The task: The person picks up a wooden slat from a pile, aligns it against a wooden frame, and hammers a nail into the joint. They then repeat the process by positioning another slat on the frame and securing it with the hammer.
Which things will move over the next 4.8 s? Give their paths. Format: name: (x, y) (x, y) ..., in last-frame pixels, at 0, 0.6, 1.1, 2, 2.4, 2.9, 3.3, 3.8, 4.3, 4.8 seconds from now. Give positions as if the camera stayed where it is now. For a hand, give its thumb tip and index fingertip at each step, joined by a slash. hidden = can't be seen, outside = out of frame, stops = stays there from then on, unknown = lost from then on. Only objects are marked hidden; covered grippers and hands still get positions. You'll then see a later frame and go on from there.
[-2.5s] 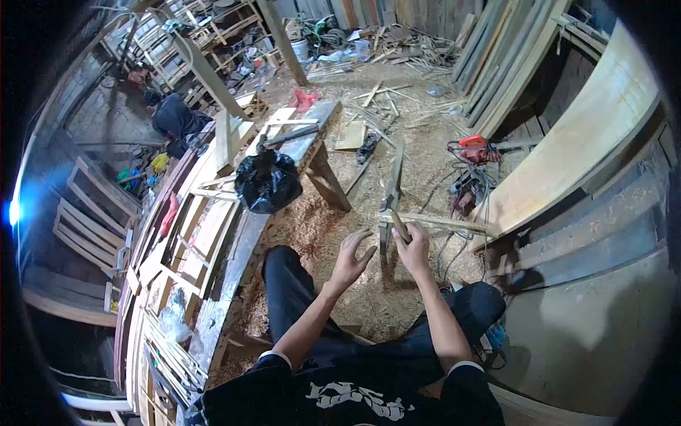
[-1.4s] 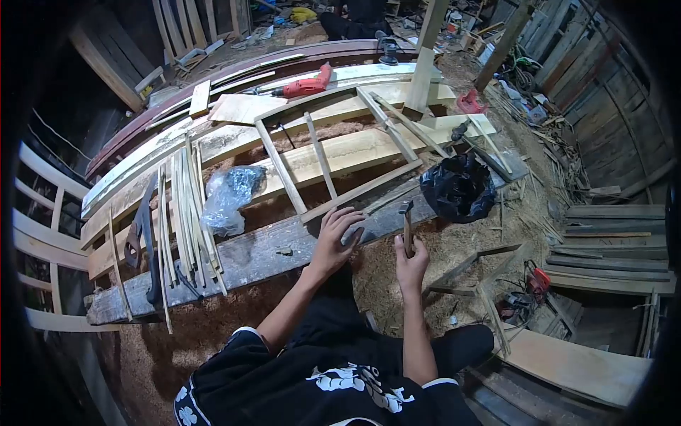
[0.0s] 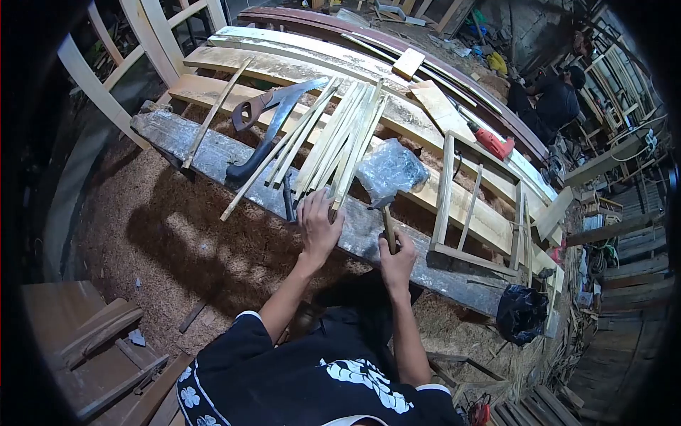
hammer with wooden handle: (389, 231) (386, 231) (397, 231) (504, 377) (461, 425) outside outside (477, 411) (473, 402) (482, 416)
thin wooden slat: hidden (351, 145) (354, 143) (501, 386) outside outside outside (486, 409) (473, 417) (496, 413)
left hand: (341, 211)/(334, 199) (335, 204)/(331, 189) (314, 201)/(312, 187) (458, 352)/(467, 354) (468, 390)/(469, 387) (467, 415)/(472, 409) (482, 401)/(485, 402) (490, 385)/(495, 391) (480, 381)/(484, 379) (487, 383)/(485, 383)
right hand: (382, 240)/(389, 231) (380, 239)/(386, 231) (388, 242)/(396, 231) (502, 377)/(498, 376) (460, 424)/(459, 424) outside outside (476, 406)/(474, 408) (475, 399)/(475, 401) (483, 412)/(482, 416)

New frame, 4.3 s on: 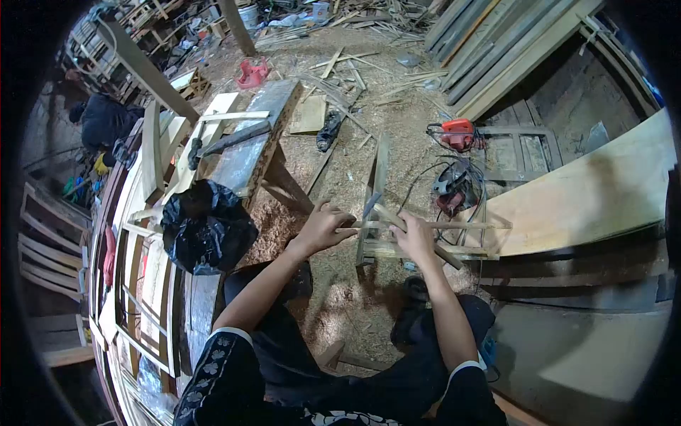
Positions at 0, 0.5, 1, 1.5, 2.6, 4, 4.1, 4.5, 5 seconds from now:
hammer with wooden handle: (400, 224) (429, 201) (414, 196) (401, 221) (414, 231) (431, 234) (433, 233) (430, 228) (420, 229)
thin wooden slat: (428, 225) (421, 177) (414, 157) (363, 169) (371, 214) (401, 229) (406, 232) stops
left hand: (353, 231)/(352, 220) (355, 218)/(357, 218) (385, 262)/(385, 250) (355, 214)/(353, 197) (349, 220)/(357, 209) (348, 219)/(345, 219) (351, 219)/(348, 219) (352, 223)/(348, 220) (348, 231)/(354, 222)
right hand: (391, 225)/(398, 219) (419, 204)/(429, 201) (400, 198)/(404, 202) (391, 227)/(398, 221) (417, 230)/(411, 223) (424, 240)/(430, 228) (424, 238)/(431, 226) (420, 232)/(431, 225) (411, 232)/(421, 221)

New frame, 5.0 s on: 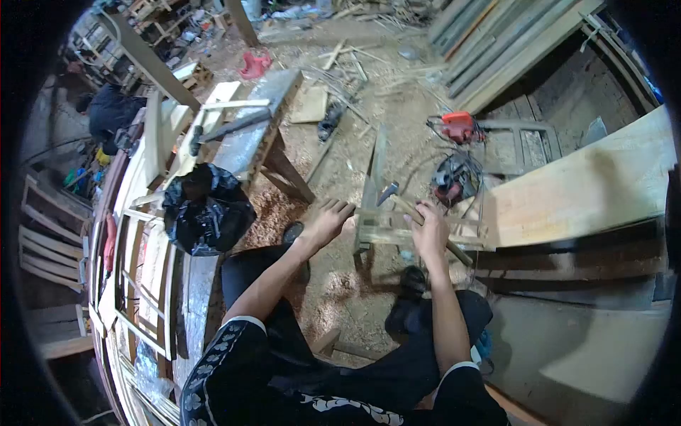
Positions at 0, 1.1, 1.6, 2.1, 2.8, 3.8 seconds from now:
hammer with wooden handle: (415, 215) (199, 361) (178, 387) (171, 398) (177, 403) (177, 410)
thin wooden slat: (402, 218) (133, 298) (155, 311) stops
left hand: (344, 216)/(351, 207) (169, 387)/(166, 384) (187, 420)/(176, 418) outside outside outside/(173, 422)
right hand: (406, 218)/(416, 208) (196, 368)/(206, 363) (181, 393)/(181, 388) (173, 401)/(170, 397) (182, 404)/(176, 402) (182, 409)/(173, 408)

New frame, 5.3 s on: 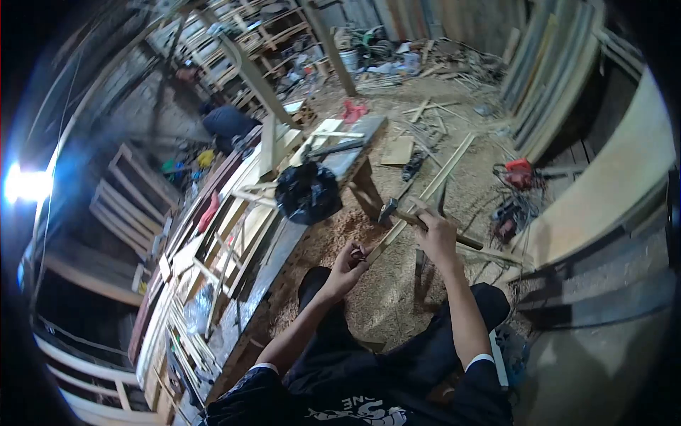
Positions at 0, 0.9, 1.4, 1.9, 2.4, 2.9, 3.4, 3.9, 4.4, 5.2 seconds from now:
hammer with wooden handle: (419, 223) (466, 219) (446, 222) (456, 224) (451, 216) (460, 202) (446, 196) (439, 201) (446, 205) (462, 232)
pale wooden slat: (424, 197) (481, 211) (447, 230) (470, 224) (469, 214) (453, 179) (434, 172) (426, 185) (436, 186) (423, 213)
left hand: (368, 262)/(364, 251) (420, 216)/(422, 215) (422, 223)/(423, 223) (422, 221)/(422, 223) (419, 215)/(418, 214) (421, 221)/(421, 223) (426, 229)/(425, 230) (425, 229)/(427, 232) (419, 220)/(422, 229) (412, 206)/(414, 195)
right hand: (418, 226)/(414, 210) (466, 225)/(461, 212) (443, 223)/(449, 218) (452, 224)/(457, 222) (449, 218)/(450, 211) (452, 203)/(458, 203) (435, 197)/(437, 202) (428, 201)/(433, 205) (436, 204)/(442, 207) (451, 235)/(460, 233)

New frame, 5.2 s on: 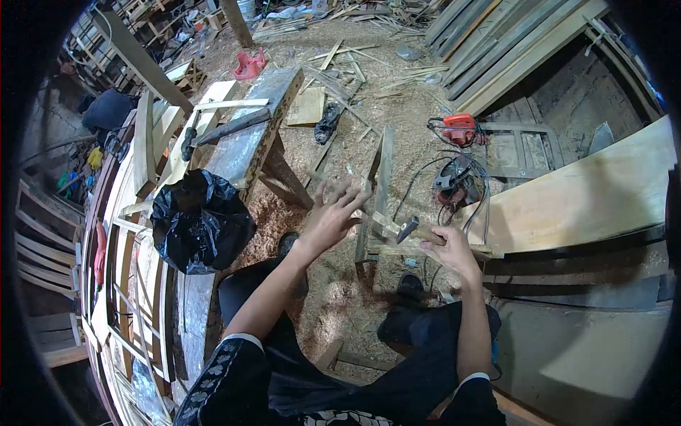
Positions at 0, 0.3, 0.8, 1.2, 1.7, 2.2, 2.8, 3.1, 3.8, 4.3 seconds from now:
hammer with wooden handle: (434, 237) (446, 236) (419, 223) (451, 227) (435, 234) (444, 231) (445, 231) (446, 231) (403, 229) (388, 230)
pale wooden slat: (378, 218) (384, 234) (393, 234) (435, 233) (437, 240) (433, 234) stops
left hand: (360, 210)/(363, 194) (369, 230)/(370, 219) (378, 237)/(381, 223) (367, 230)/(372, 218) (366, 235)/(374, 220) (368, 228)/(369, 220) (371, 224)/(367, 225) (371, 228)/(368, 228) (372, 229)/(368, 225) (369, 233)/(368, 221)
right hand: (420, 245)/(430, 237) (432, 242)/(439, 231) (410, 225)/(413, 214) (442, 228)/(449, 221) (426, 238)/(430, 227) (434, 233)/(436, 219) (435, 233)/(439, 221) (437, 232)/(442, 221) (390, 229)/(395, 225) (380, 229)/(385, 226)

